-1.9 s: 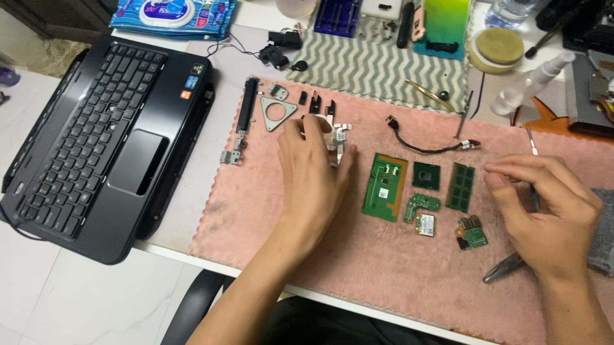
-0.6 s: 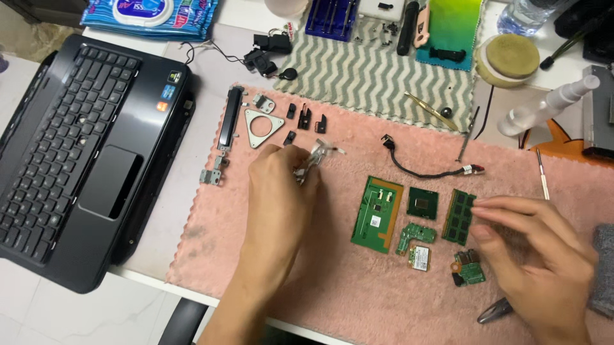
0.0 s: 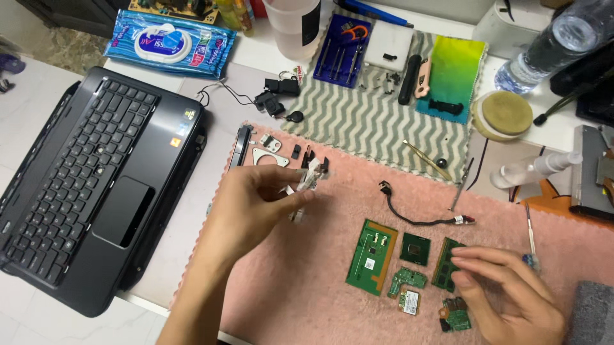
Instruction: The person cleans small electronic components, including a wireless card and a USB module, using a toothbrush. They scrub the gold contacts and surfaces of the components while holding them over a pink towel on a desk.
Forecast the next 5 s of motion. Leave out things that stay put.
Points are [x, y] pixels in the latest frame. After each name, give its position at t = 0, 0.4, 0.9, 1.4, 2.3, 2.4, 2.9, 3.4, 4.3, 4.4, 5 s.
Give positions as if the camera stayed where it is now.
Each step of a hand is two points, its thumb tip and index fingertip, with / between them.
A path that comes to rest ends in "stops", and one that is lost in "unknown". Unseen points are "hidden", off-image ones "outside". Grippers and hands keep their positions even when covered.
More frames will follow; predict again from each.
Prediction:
bunch of white ribbon cables: [307, 182] [349, 200] [343, 197] [338, 200] [338, 207] [338, 211] [334, 215] [331, 207] [305, 93] [306, 100] [309, 98]
left hand: [315, 195]/[310, 182] [351, 212]/[347, 189] [333, 203]/[347, 191] [328, 204]/[335, 188] [317, 216]/[327, 199] [316, 218]/[323, 198] [326, 226]/[327, 198] [326, 216]/[333, 201] [303, 99]/[290, 81] [308, 99]/[290, 83] [315, 108]/[306, 80]
right hand: [458, 265]/[453, 260] [353, 219]/[344, 206] [346, 211]/[346, 196] [342, 215]/[341, 199] [351, 215]/[355, 198] [353, 221]/[355, 201] [339, 231]/[342, 210] [336, 223]/[338, 204] [363, 221]/[362, 198] [363, 223]/[363, 199] [373, 236]/[370, 218]

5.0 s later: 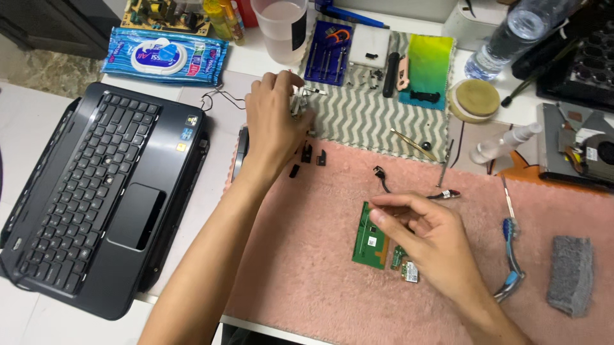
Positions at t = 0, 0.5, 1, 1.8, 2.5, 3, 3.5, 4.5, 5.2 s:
small wireless card with white label: [410, 272] [410, 272] [410, 272] [410, 272] [410, 272] [410, 272] [410, 272] [414, 269] [432, 268]
left hand: [309, 109]/[299, 84] [267, 126]/[269, 114] [299, 222]/[306, 215] [305, 219]/[308, 213] [307, 221]/[312, 214] [307, 223]/[313, 218] [308, 226]/[314, 220] [366, 274]/[368, 264] [429, 280]/[443, 253]
right hand: [374, 218]/[369, 202] [369, 212]/[366, 200] [398, 222]/[396, 215] [474, 234]/[475, 221] [511, 219]/[512, 217] [522, 225]/[524, 219] [531, 224]/[533, 219] [422, 286]/[421, 262] [427, 276]/[443, 257]

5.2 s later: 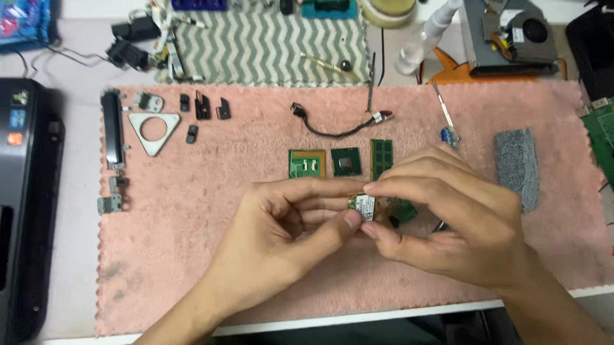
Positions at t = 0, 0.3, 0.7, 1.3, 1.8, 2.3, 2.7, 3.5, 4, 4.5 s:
small wireless card with white label: [363, 206] [354, 202] [346, 203] [346, 183] [347, 181] [344, 189] [343, 192] [338, 191] [358, 173] [348, 186]
left hand: [357, 222]/[371, 185] [351, 216]/[360, 188] [348, 219]/[350, 197] [337, 199]/[340, 191] [333, 196]/[344, 184] [339, 199]/[344, 190] [336, 196]/[344, 191] [333, 197]/[341, 195] [330, 191]/[332, 179] [344, 211]/[338, 162]
right hand: [358, 217]/[371, 190] [353, 216]/[363, 184] [362, 209]/[360, 197] [352, 207]/[351, 193] [348, 199]/[351, 179] [347, 196]/[348, 174] [350, 192]/[342, 178] [343, 200]/[330, 190] [368, 190]/[355, 157] [366, 193]/[342, 181]

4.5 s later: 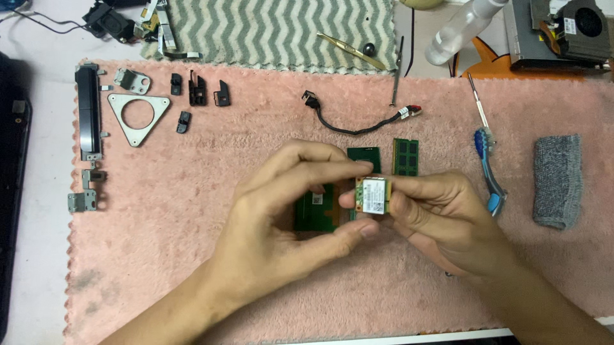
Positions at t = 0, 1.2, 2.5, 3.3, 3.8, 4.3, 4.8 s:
small wireless card with white label: [372, 196] [336, 157] [354, 178] [336, 262] [323, 272] stops
thin silver precision screwdriver: [479, 104] [479, 104] [489, 101] [529, 84] [423, 153] [345, 250] [368, 247]
brass tweezers: [351, 52] [350, 43] [354, 18] [354, 18] [354, 18] [354, 18] hidden
left hand: [371, 230]/[366, 168] [341, 177]/[340, 148] [355, 197]/[356, 169] [346, 284]/[340, 248] [339, 313]/[328, 268] [297, 267]/[301, 257] outside
right hand: [391, 203]/[361, 186] [362, 58]/[364, 44] [502, 123]/[493, 90] [541, 99]/[534, 72] [428, 169]/[417, 146] [347, 266]/[327, 249] [366, 260]/[355, 243]

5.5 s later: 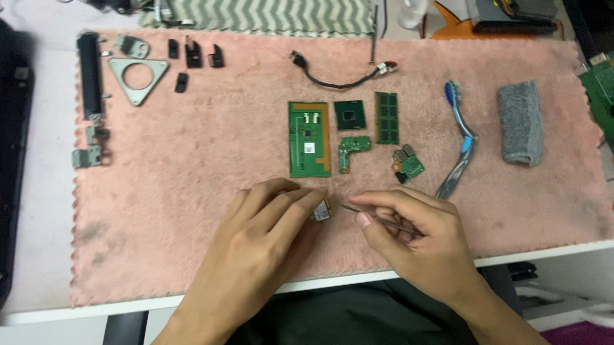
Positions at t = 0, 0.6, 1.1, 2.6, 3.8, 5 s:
small wireless card with white label: [320, 210] [313, 219] [308, 221] stops
thin silver precision screwdriver: [382, 220] [368, 224] [356, 241] [351, 240] [345, 238] [345, 238]
left hand: [319, 224]/[324, 190] [318, 232]/[318, 207] [309, 233]/[308, 214] [308, 230]/[307, 217] stops
right hand: [360, 215]/[349, 200] [350, 217]/[341, 209] [345, 226]/[334, 229] [344, 227]/[332, 231] [343, 221]/[332, 228] [345, 221]/[331, 228]

